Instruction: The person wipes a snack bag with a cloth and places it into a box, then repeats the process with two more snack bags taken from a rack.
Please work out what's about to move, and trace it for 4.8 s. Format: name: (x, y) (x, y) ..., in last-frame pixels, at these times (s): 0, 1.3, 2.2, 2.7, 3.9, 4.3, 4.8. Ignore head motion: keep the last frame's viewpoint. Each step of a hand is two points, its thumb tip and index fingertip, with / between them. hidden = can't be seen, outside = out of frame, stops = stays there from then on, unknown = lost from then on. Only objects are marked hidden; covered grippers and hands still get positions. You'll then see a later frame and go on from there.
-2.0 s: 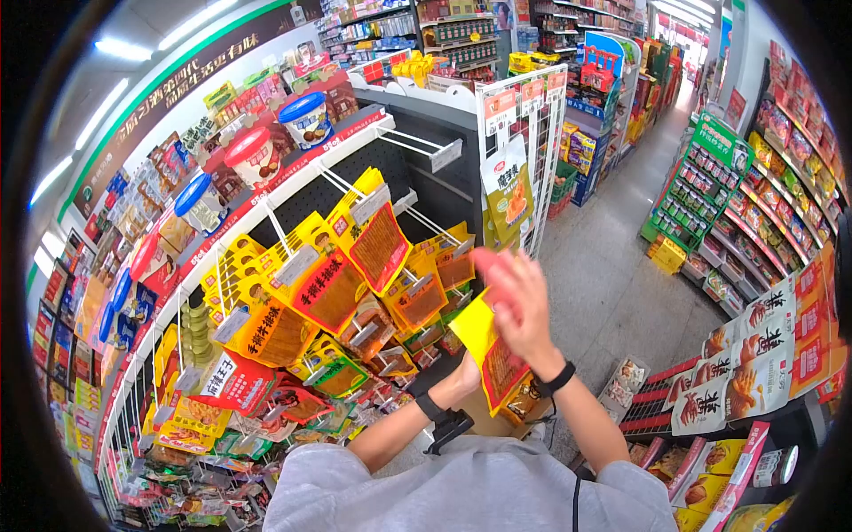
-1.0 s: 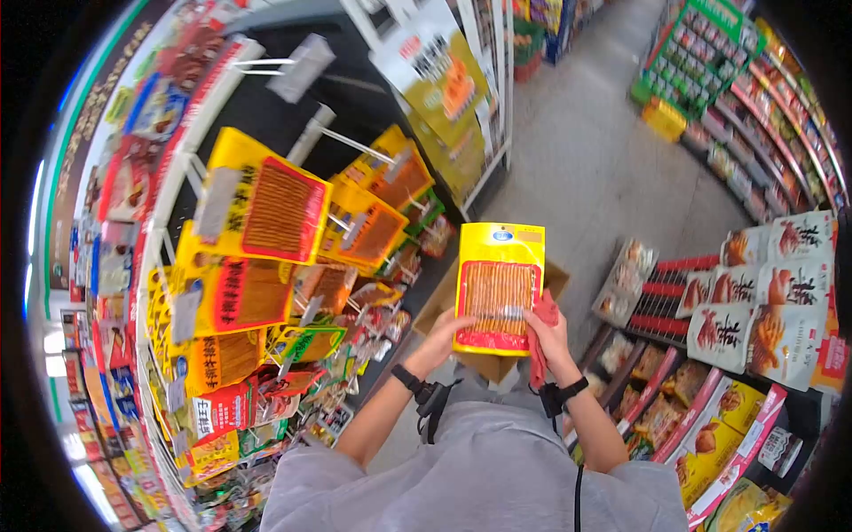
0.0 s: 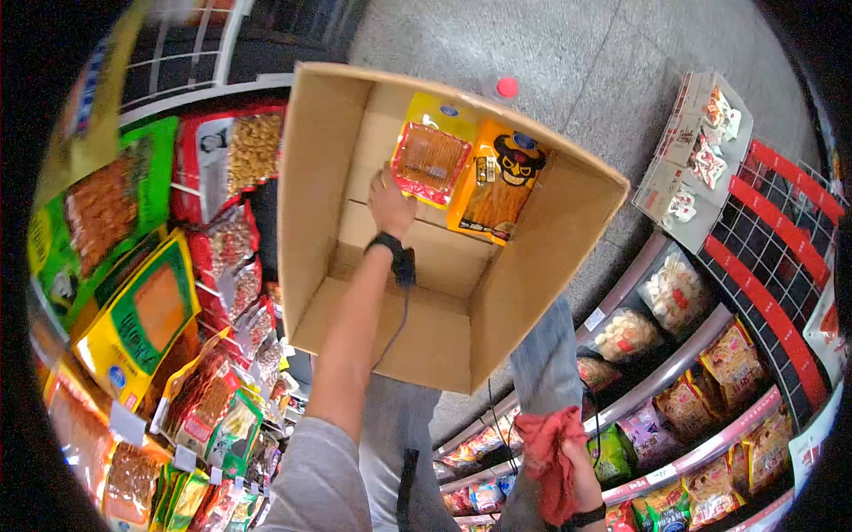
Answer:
yellow and red snack bag: (431, 152) outside outside outside hidden hidden hidden

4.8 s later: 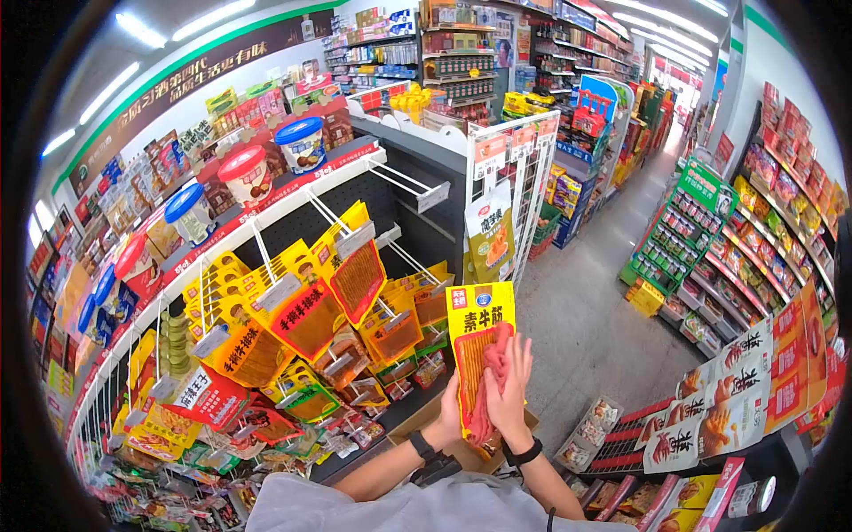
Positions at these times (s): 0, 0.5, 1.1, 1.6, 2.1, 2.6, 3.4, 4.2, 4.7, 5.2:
red cleaning cloth: (491, 372) (501, 366) (459, 389) (454, 395) (487, 368) (487, 364) (498, 351) (455, 371) (467, 370) (520, 412)
yellow and red snack bag: (481, 356) (483, 355) (471, 350) (463, 350) (450, 359) (461, 371) (479, 387) (474, 409) (465, 409) (463, 386)
left hand: (457, 366)/(482, 352) (462, 374)/(485, 358) (450, 372)/(468, 353) (439, 369)/(462, 355) (431, 369)/(462, 352) (448, 371)/(474, 356) (461, 380)/(482, 363) (440, 381)/(469, 378) (429, 381)/(460, 377) (410, 376)/(434, 373)
right hand: (484, 375)/(508, 340) (495, 365)/(512, 336) (449, 405)/(472, 370) (450, 395)/(466, 361) (481, 375)/(498, 348) (478, 377)/(490, 345) (490, 366)/(501, 336) (460, 383)/(460, 354) (472, 375)/(473, 351) (500, 408)/(504, 382)

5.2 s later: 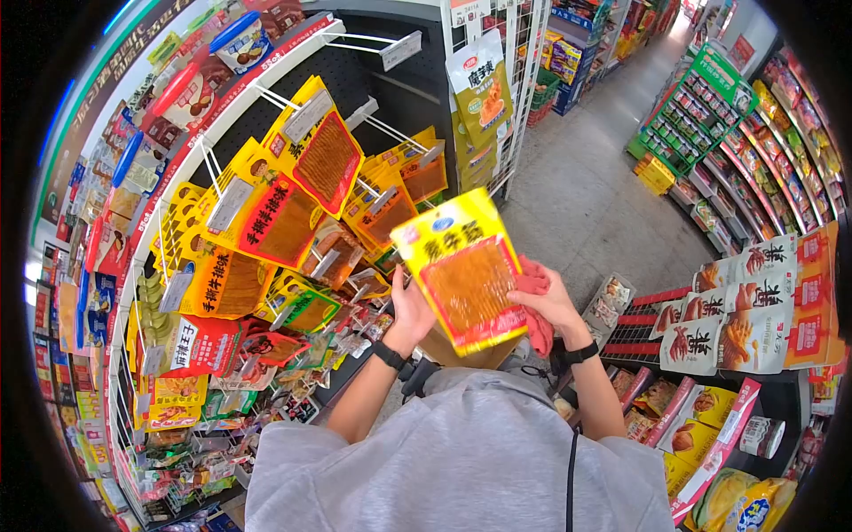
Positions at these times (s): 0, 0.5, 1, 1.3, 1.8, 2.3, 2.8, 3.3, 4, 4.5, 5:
red cleaning cloth: (535, 299) (509, 301) (506, 252) (480, 277) (504, 304) (508, 289) (473, 264) (461, 270) (445, 278) (435, 296) (461, 290)
yellow and red snack bag: (465, 271) (445, 250) (445, 251) (454, 255) (462, 272) (473, 266) (467, 296) (470, 293) (477, 279) hidden hidden
left hand: (402, 265)/(431, 257) (427, 268)/(472, 255) (432, 264)/(471, 246) (429, 266)/(468, 249) (442, 265)/(481, 260) (464, 272)/(487, 263) (472, 274)/(482, 251) (479, 276)/(495, 258) (457, 279)/(472, 258) unknown
right hand: (511, 296)/(514, 262) (506, 307)/(511, 277) (500, 264)/(510, 220) (483, 287)/(479, 250) (504, 284)/(509, 256) (512, 276)/(523, 248) (475, 291)/(478, 248) unknown

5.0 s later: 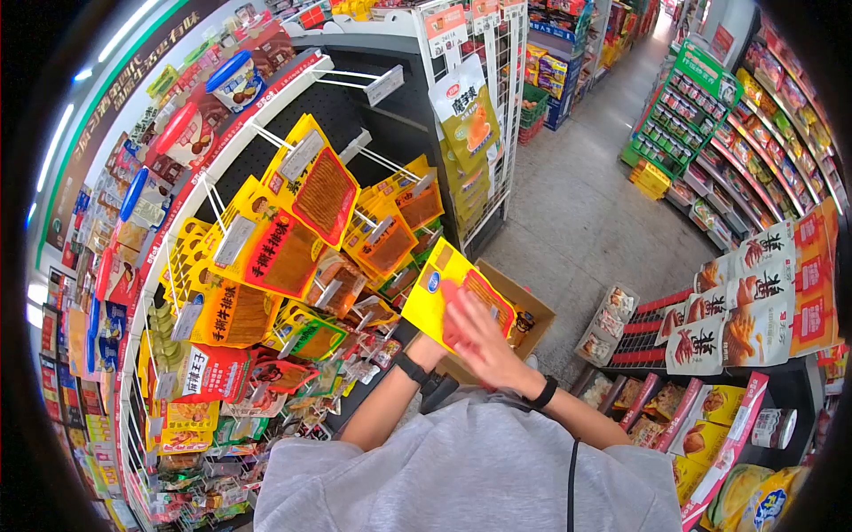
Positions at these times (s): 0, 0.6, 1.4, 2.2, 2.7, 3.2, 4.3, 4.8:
red cleaning cloth: (455, 313) (464, 314) (451, 327) (513, 379) (542, 403) (543, 409) (516, 352) (516, 350)
yellow and red snack bag: hidden (459, 310) (449, 318) (482, 359) (468, 344) (494, 301) (486, 312) (493, 314)
right hand: (456, 345)/(452, 306) (463, 342)/(461, 302) (455, 361)/(446, 331) (502, 359)/(501, 354) (541, 392)/(545, 386) (542, 401)/(544, 398) (514, 353)/(516, 351) (517, 348)/(516, 350)

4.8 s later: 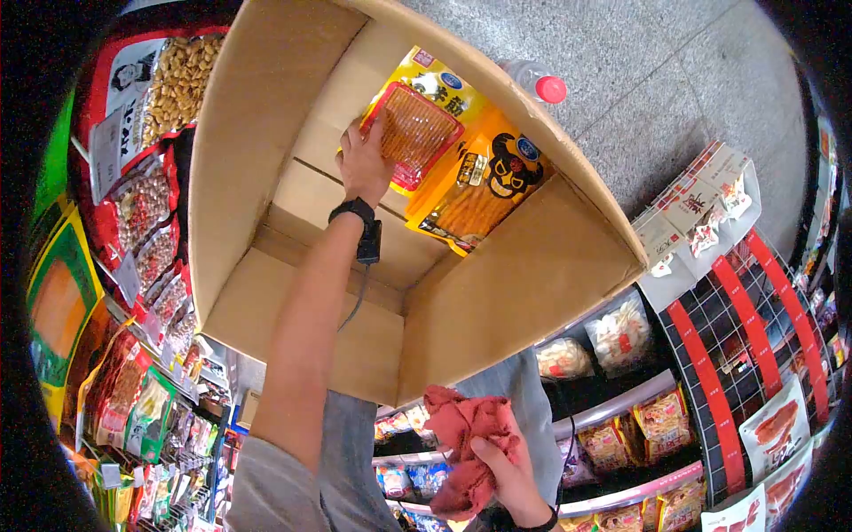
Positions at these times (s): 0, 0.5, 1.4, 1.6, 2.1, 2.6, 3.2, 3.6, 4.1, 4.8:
red cleaning cloth: (469, 443) (422, 493) hidden hidden outside outside outside hidden hidden hidden
left hand: (388, 158)/(383, 114) (370, 353)/(383, 346) unknown
right hand: (471, 441)/(472, 402) (405, 499)/(415, 457) unknown

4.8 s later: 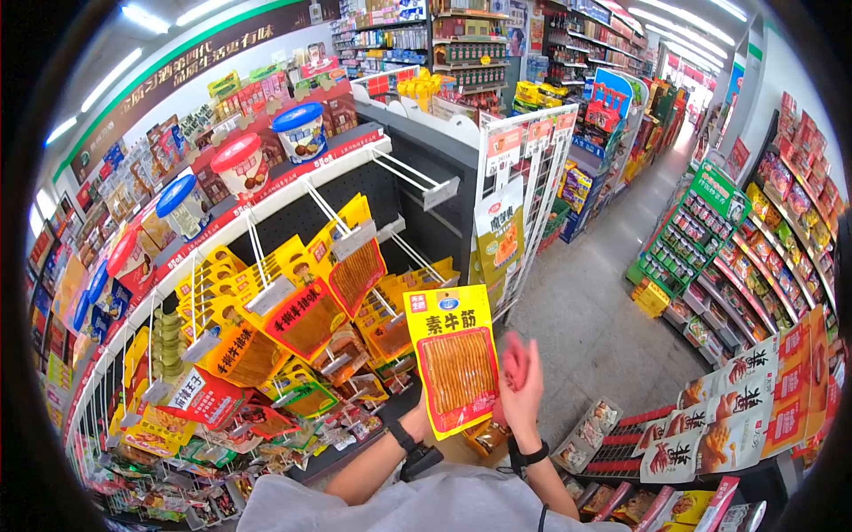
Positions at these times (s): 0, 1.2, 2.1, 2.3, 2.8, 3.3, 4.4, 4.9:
red cleaning cloth: (513, 366) (474, 373) (486, 390) (456, 429) (466, 420) (478, 418) (456, 413) (439, 396)
yellow and red snack bag: (454, 360) (466, 358) (477, 375) (469, 363) (466, 368) (482, 374) (481, 374) (470, 373)
left hand: (446, 363)/(481, 362) (447, 359)/(471, 347) (458, 377)/(476, 356) (462, 366)/(471, 337) (467, 373)/(468, 342) (478, 377)/(479, 334) (459, 368)/(496, 355) (450, 371)/(467, 349)
right hand: (509, 374)/(530, 346) (476, 361)/(489, 325) (487, 361)/(494, 332) (466, 393)/(475, 365) (472, 389)/(483, 342) (489, 382)/(494, 331) (453, 426)/(468, 371) (433, 403)/(445, 351)

